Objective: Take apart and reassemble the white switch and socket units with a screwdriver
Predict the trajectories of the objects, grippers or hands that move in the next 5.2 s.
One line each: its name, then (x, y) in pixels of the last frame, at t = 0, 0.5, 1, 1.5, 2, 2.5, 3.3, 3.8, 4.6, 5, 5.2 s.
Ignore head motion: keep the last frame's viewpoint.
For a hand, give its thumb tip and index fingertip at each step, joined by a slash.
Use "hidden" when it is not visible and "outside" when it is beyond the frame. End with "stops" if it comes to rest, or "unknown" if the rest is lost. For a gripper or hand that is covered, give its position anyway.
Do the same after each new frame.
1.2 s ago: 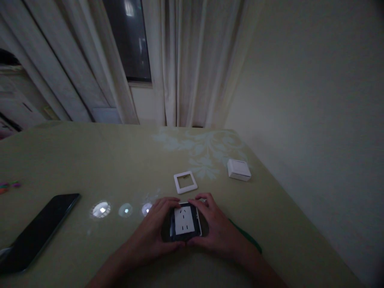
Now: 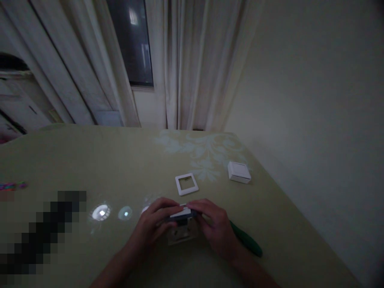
white socket panel with dark rim: (181, 214) (186, 217) (185, 220) (186, 223) (186, 222) (187, 223) (191, 228) (194, 227) (190, 233) stops
white socket back box: (182, 230) (182, 230) (183, 224) (185, 227) (186, 225) (187, 226) (191, 231) (194, 231) (189, 238) stops
left hand: (176, 223)/(183, 211) (173, 225)/(187, 217) (173, 245)/(178, 202) (178, 244)/(182, 207) (179, 244)/(183, 209) (179, 244)/(183, 208) (181, 252)/(186, 209) (183, 249)/(188, 206) (185, 248)/(189, 207) stops
right hand: (193, 215)/(185, 207) (187, 239)/(191, 211) (191, 243)/(193, 212) (191, 247)/(187, 208) (191, 248)/(185, 207) (192, 223)/(190, 198) (183, 180)/(183, 173) (188, 204)/(183, 206) (185, 223)/(181, 227) stops

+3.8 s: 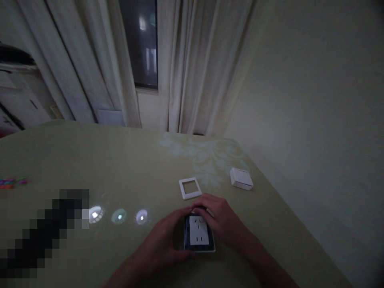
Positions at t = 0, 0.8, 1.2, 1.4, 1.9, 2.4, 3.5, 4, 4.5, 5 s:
white socket panel with dark rim: (199, 231) (195, 237) (195, 238) (195, 238) (194, 232) (201, 226) (199, 228) (199, 230) (201, 226) (201, 225)
white socket back box: (199, 235) (194, 243) (194, 243) (194, 243) (193, 241) (201, 231) (197, 233) (195, 235) (194, 231) (192, 231)
green-handled screwdriver: hidden hidden hidden hidden hidden (239, 235) (206, 223) (205, 227) (210, 226) (210, 222)
left hand: (188, 254)/(193, 210) (190, 253)/(194, 211) (193, 252)/(195, 210) (191, 251)/(195, 210) (190, 251)/(194, 210) (190, 248)/(191, 210) (194, 255)/(193, 214) (190, 250)/(195, 215) (187, 244)/(192, 209) (189, 245)/(191, 208)
right hand: (195, 208)/(189, 210) (189, 227)/(185, 231) (190, 229)/(185, 233) (190, 229)/(186, 232) (192, 232)/(189, 234) (241, 240)/(239, 229) (207, 253)/(192, 216) (206, 252)/(192, 218) (208, 247)/(194, 209) (209, 244)/(194, 208)

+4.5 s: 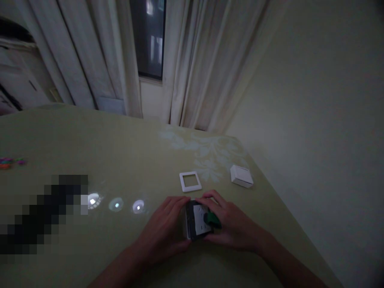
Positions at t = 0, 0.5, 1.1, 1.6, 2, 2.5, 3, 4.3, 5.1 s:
green-handled screwdriver: (212, 219) (214, 216) (214, 215) (211, 215) (227, 202) (209, 190) (204, 193) stops
left hand: (185, 235)/(192, 202) (187, 236)/(192, 200) (190, 236)/(193, 200) (193, 239)/(192, 201) (184, 234)/(189, 202) (180, 235)/(188, 202) (182, 236)/(188, 202) stops
right hand: (206, 239)/(194, 202) (207, 237)/(194, 201) (207, 234)/(195, 199) (204, 240)/(191, 203) (216, 186)/(211, 189) (210, 176)/(208, 183) (205, 180)/(203, 185) (201, 187)/(203, 188) (203, 188)/(205, 187)

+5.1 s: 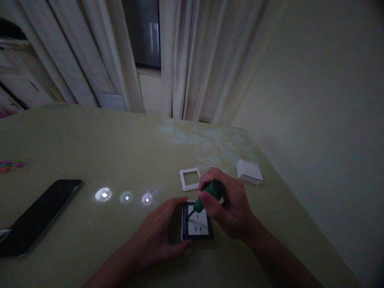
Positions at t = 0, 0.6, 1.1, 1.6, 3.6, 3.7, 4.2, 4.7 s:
green-handled screwdriver: (202, 202) (201, 203) (195, 207) (194, 211) (197, 210) (195, 209) (198, 209) (198, 212)
left hand: (184, 241)/(187, 201) (187, 241)/(190, 206) stops
right hand: (200, 194)/(202, 193) (192, 206)/(189, 190) (197, 218)/(178, 197) (191, 222)/(181, 191) (206, 222)/(182, 189) (197, 222)/(182, 193) (204, 228)/(185, 188) (197, 221)/(185, 189)

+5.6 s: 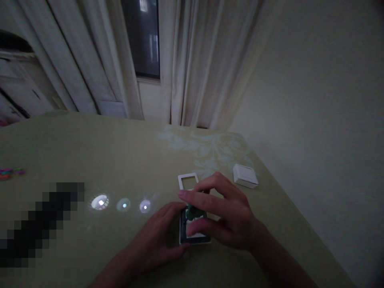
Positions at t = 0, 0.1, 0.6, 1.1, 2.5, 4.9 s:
white socket panel with dark rim: (195, 224) (196, 224) (195, 224) (196, 224) (196, 224) (189, 214)
white socket back box: (194, 228) (194, 228) (194, 227) (194, 227) (195, 228) (178, 225)
left hand: (185, 244)/(190, 207) (185, 245)/(190, 208) (185, 245)/(191, 208) (185, 243)/(189, 208) (184, 238)/(188, 207) (182, 234)/(174, 199)
right hand: (193, 227)/(182, 194) (200, 217)/(180, 189) (195, 222)/(183, 197) (196, 225)/(176, 202) (200, 219)/(185, 196) unknown

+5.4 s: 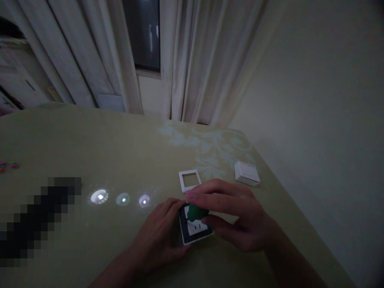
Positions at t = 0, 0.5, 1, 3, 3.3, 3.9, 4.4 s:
white socket panel with dark rim: (196, 222) (196, 222) (198, 229) outside (197, 243) (188, 221) (188, 220)
white socket back box: (196, 226) (196, 227) (198, 236) (227, 271) (197, 250) (188, 226) (189, 224)
white square cover frame: (190, 180) (190, 180) (190, 180) (193, 172) (196, 172) stops
green-handled screwdriver: (196, 212) (197, 213) (237, 183) hidden hidden (234, 203) (234, 203)
small metal screw: hidden hidden hidden (185, 181) (185, 181) (191, 181) (203, 212)
left hand: (183, 240)/(191, 206) (186, 241)/(191, 206) (180, 254)/(191, 210) (202, 287)/(229, 274) (179, 269)/(199, 221) (175, 243)/(187, 205) (174, 236)/(186, 203)
right hand: (207, 220)/(189, 199) (204, 222)/(192, 200) (244, 188)/(258, 195) (192, 176)/(190, 173) (189, 182)/(192, 176) (192, 181)/(189, 181) (207, 209)/(202, 208)

